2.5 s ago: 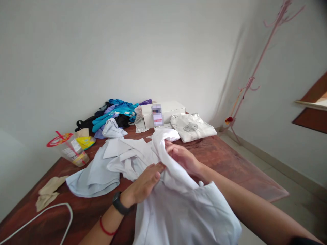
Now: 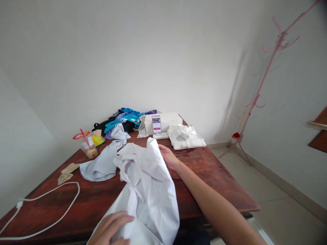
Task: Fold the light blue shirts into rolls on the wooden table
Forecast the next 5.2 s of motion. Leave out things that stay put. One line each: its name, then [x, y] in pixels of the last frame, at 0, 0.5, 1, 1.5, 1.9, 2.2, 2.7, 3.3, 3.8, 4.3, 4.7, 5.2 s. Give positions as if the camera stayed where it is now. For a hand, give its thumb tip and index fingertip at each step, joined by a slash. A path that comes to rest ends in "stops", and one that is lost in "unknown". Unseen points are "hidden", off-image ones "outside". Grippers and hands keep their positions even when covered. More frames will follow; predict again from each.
pale blue-white collared shirt: [148, 194] [143, 201] [146, 190] [135, 180] [143, 186] [143, 184] [140, 189] [132, 188] [134, 187] [142, 172] [124, 187] [83, 162]
right hand: [154, 153]/[154, 148] [164, 141]/[158, 150] [161, 151]/[158, 152] [161, 143]/[159, 146] [159, 146]/[160, 149] [150, 159]/[153, 159] [155, 154]/[153, 156] [152, 156]/[153, 144] [151, 158]/[146, 159] [153, 152]/[144, 157] [152, 159]/[142, 167] [144, 171]/[137, 175]

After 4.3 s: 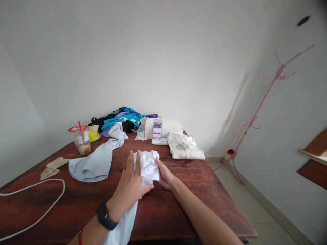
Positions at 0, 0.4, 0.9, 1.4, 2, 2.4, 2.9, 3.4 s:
pale blue-white collared shirt: [141, 178] [117, 194] [76, 159] [101, 161] [91, 164] stops
left hand: [150, 184]/[141, 152] [127, 179]/[133, 167] [111, 105]/[103, 92] [125, 142]/[121, 137] [136, 169]/[138, 173] [133, 167]/[134, 171] stops
right hand: [154, 158]/[143, 162] [153, 165]/[140, 173] [143, 178]/[133, 181] [141, 185]/[131, 184] [143, 179]/[135, 179] [159, 157]/[157, 158] [172, 154]/[171, 156] [186, 151]/[185, 151]

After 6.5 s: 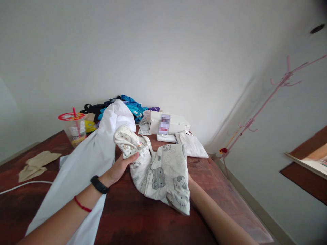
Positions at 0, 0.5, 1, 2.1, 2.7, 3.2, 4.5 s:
cream pajama shirt with gray cat print: [161, 174] [159, 176] [152, 197] [140, 198] [139, 198] [140, 199] [152, 192]
left hand: [138, 153]/[140, 144] [137, 148]/[136, 143] [127, 142]/[133, 145] [129, 144]/[123, 140] [145, 172]/[149, 166] [132, 171]/[147, 159] [147, 200]/[153, 179]

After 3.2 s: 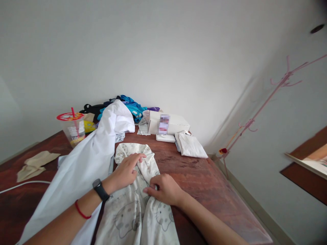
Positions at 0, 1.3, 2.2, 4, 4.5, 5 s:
cream pajama shirt with gray cat print: [138, 199] [150, 192] [154, 216] [141, 202] [143, 198] [154, 202]
left hand: [130, 171]/[145, 159] [145, 199]/[151, 179] [100, 170]/[97, 176] unknown
right hand: [146, 190]/[154, 192] [159, 183]/[159, 180] [211, 169]/[209, 169] [221, 172]/[221, 172] [257, 191]/[258, 189] [240, 191]/[242, 187]

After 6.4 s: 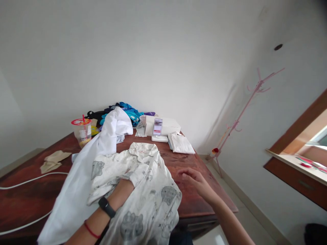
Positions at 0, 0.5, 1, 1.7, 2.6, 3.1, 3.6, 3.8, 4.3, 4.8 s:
cream pajama shirt with gray cat print: [143, 194] [144, 193] [144, 189] [147, 192] [139, 195] [122, 176] [123, 191] [123, 196] [130, 192] [125, 164]
left hand: [143, 177]/[148, 171] [143, 176]/[146, 168] [169, 210]/[174, 218] [134, 173]/[131, 165] [140, 172]/[144, 168] unknown
right hand: [182, 177]/[179, 176] [171, 186]/[176, 188] [172, 186]/[175, 189] [163, 177]/[160, 177] [153, 197]/[151, 170] outside/[113, 244] [142, 162]/[135, 158] [151, 153]/[144, 157] [161, 149]/[159, 147] [157, 151]/[155, 147]

